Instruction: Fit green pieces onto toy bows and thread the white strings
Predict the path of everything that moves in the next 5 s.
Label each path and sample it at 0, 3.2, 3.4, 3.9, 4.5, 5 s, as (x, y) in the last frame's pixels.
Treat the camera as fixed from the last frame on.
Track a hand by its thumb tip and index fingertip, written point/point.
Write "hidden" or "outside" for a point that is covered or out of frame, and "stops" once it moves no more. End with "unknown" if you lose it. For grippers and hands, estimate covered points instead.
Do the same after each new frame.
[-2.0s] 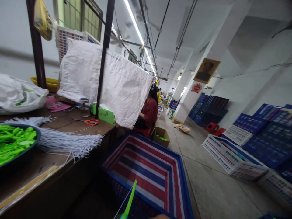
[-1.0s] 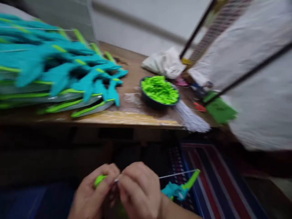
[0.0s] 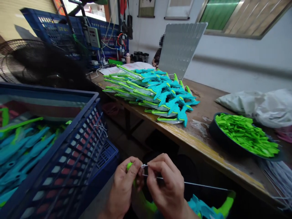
teal and green toy bow: (192, 210) hidden hidden hidden hidden (195, 118)

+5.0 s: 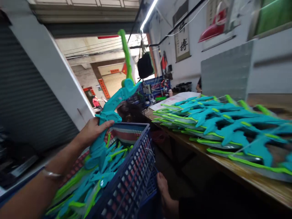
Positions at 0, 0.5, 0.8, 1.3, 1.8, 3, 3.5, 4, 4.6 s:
teal and green toy bow: (104, 122) (218, 175) (213, 195) (201, 196) (200, 193) hidden (190, 175) (206, 194) (211, 209)
small green plastic piece: hidden outside outside (214, 208) (208, 199) hidden hidden hidden hidden
small green plastic piece: hidden hidden hidden hidden hidden hidden outside (204, 179) (213, 193)
left hand: (114, 121)/(108, 129) (241, 186)/(222, 178) (216, 199)/(211, 191) (204, 205)/(200, 191) (206, 203)/(200, 192) unknown
right hand: (155, 168)/(156, 172) outside outside/(255, 210) (223, 215)/(223, 208) (217, 208)/(218, 201) outside outside (219, 204)/(210, 189) (223, 207)/(220, 203)

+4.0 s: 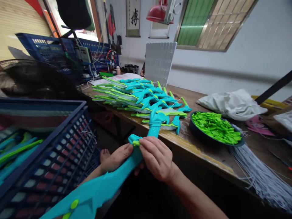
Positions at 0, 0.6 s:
teal and green toy bow: (136, 155) (138, 165)
small green plastic piece: (136, 144) (141, 152)
left hand: (132, 142)/(139, 154) (143, 158)/(145, 157)
right hand: (144, 158)/(139, 150) (146, 159)/(144, 158)

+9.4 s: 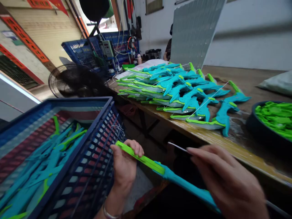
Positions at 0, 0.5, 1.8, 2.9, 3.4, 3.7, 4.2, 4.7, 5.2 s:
teal and green toy bow: (201, 195) outside outside outside (170, 203) (162, 196) (160, 203) (162, 206) (153, 196)
white string: (182, 149) outside outside (218, 193) (237, 205) (178, 175) (227, 214) hidden hidden
left hand: (113, 145)/(134, 152) (92, 183)/(132, 179) (127, 166)/(128, 147) (141, 152)/(140, 154) (150, 156)/(151, 158) (150, 158)/(153, 160) (150, 164)/(152, 170) (155, 166)/(156, 172) (151, 165)/(154, 173)
right hand: (198, 159)/(189, 151) (143, 173)/(133, 174) (136, 168)/(132, 173) (153, 190)/(150, 190) (161, 152)/(159, 161) (183, 145)/(179, 150) (158, 172)/(161, 181) (160, 166)/(167, 179) (148, 160)/(162, 173)

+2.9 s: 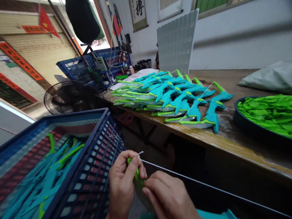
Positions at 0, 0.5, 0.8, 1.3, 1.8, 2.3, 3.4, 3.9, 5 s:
teal and green toy bow: (201, 215) (167, 202) (159, 196) (157, 203) (160, 205) (151, 197) (142, 170) (140, 170) (139, 172)
white string: (205, 184) (216, 189) (165, 170) (211, 199) hidden hidden hidden hidden hidden
left hand: (137, 157)/(137, 159) (146, 160)/(148, 162) (146, 161)/(149, 163) (146, 167)/(149, 173) (150, 168)/(153, 174) (146, 168)/(151, 176) (146, 165)/(148, 166) (147, 164)/(148, 166) (149, 165)/(150, 172)
right hand: (150, 191)/(148, 191) (153, 153)/(152, 162) (168, 144)/(165, 149) (152, 172)/(156, 181) (153, 166)/(161, 178) (142, 163)/(157, 173) (153, 168)/(146, 165) (152, 167)/(146, 167) (161, 175)/(152, 166)

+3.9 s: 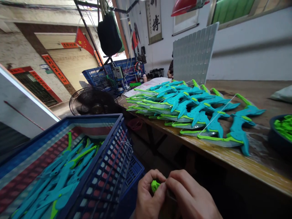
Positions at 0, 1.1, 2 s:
teal and green toy bow: (156, 187) (154, 187) outside
left hand: (166, 182)/(164, 184) (169, 185)/(168, 192) (167, 186)/(171, 202)
right hand: (174, 189)/(166, 186) (185, 201)/(174, 187) (175, 195)/(172, 199)

